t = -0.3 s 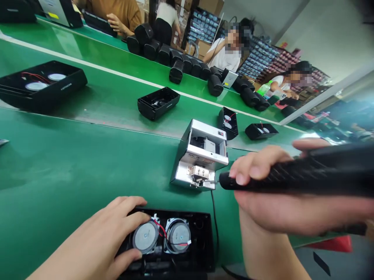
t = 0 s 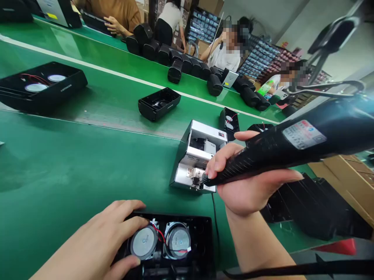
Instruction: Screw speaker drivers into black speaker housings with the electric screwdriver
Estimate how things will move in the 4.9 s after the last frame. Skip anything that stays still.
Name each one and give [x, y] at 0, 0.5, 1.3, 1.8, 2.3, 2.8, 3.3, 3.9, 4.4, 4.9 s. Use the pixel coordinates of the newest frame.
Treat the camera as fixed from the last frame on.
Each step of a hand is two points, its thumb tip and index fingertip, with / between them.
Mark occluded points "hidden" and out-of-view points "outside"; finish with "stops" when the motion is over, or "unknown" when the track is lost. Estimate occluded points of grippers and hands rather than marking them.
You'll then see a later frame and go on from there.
black electric screwdriver: [289, 146] [258, 198] outside outside [238, 261] [303, 173] hidden [175, 186] [173, 190] [168, 194]
black speaker housing with two drivers fitted: [162, 245] [164, 248] [164, 250] [165, 251] [163, 247] [169, 243] [169, 249] [162, 252] [161, 252] [165, 250]
left hand: [128, 247]/[146, 228] [131, 253]/[153, 229] [140, 260]/[149, 241] [135, 262]/[147, 242] [128, 256]/[148, 233] [134, 278]/[134, 201] outside/[137, 206] outside/[139, 204] outside/[139, 203] outside/[142, 202]

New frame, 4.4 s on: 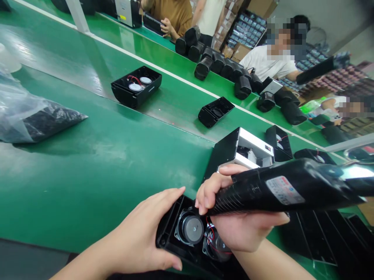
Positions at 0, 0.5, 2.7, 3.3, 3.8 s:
black electric screwdriver: [275, 188] [251, 190] outside outside hidden
left hand: [182, 274]/[183, 189] [182, 268]/[183, 190] [184, 274]/[187, 190] [178, 269]/[186, 192] [165, 251]/[179, 189]
right hand: [302, 221]/[224, 173] [272, 230]/[213, 181] [239, 270]/outside outside/[174, 279] unknown

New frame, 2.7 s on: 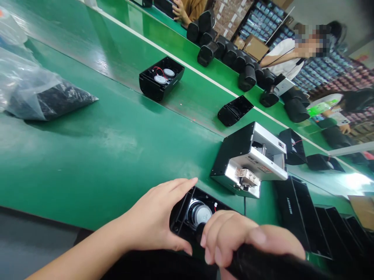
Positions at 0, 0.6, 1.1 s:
black electric screwdriver: [269, 266] outside hidden
left hand: [193, 254]/[197, 179] [186, 250]/[196, 180] [172, 234]/[189, 178]
right hand: [263, 251]/[251, 264] outside/[202, 255] unknown

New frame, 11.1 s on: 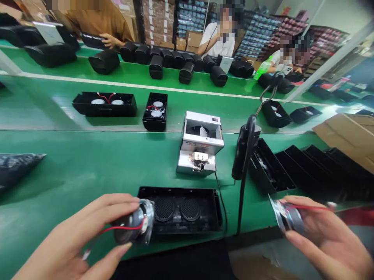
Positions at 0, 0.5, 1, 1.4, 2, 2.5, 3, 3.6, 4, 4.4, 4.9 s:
black electric screwdriver: [244, 150] [244, 150] [244, 150] [244, 150] [244, 150] [244, 150] [244, 150] [244, 150] [241, 147] [319, 128] [232, 120]
black speaker housing: [178, 210] [178, 210] [178, 210] [178, 210] [178, 210] [178, 210] [178, 210] [178, 210] [178, 210] [173, 209] [169, 215]
round silver speaker driver with red wire: [134, 222] [170, 210] [167, 205] [167, 204] [168, 205] [169, 202] [169, 204] [168, 205] [163, 204] [166, 203] hidden
round silver speaker driver with red wire: [289, 217] [193, 214] [192, 207] [193, 205] [193, 206] [193, 206] [193, 208] [192, 205] [190, 204] [189, 205] [184, 211]
left hand: [118, 233]/[133, 210] [159, 216]/[174, 207] [160, 208]/[172, 204] [161, 209]/[171, 203] [161, 207]/[173, 202] [162, 201]/[172, 202] [159, 207]/[172, 202] [161, 208]/[173, 201] [160, 207]/[174, 191] [166, 224]/[187, 195] [174, 221]/[182, 202]
right hand: [275, 223]/[276, 202] [204, 224]/[188, 215] [207, 216]/[192, 210] [208, 213]/[194, 210] [207, 213]/[194, 211] [206, 217]/[194, 210] [206, 219]/[192, 210] [208, 215]/[193, 206] [233, 161]/[241, 142] [348, 151]/[276, 115] [252, 144]/[215, 113]

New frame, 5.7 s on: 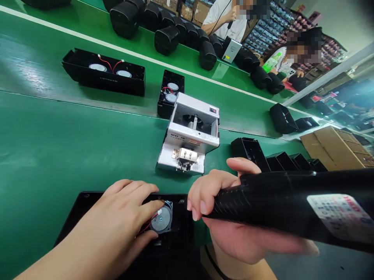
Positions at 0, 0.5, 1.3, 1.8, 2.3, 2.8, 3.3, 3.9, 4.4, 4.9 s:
black electric screwdriver: hidden [269, 190] [254, 201] [234, 214] hidden hidden hidden hidden hidden hidden
left hand: [148, 223]/[164, 211] [150, 221]/[164, 212] [148, 225]/[161, 215] [151, 223]/[160, 214] [150, 226]/[162, 211] [155, 230]/[162, 214] [154, 229]/[161, 214] [153, 227]/[159, 215] [154, 224]/[160, 213] [156, 227]/[160, 213]

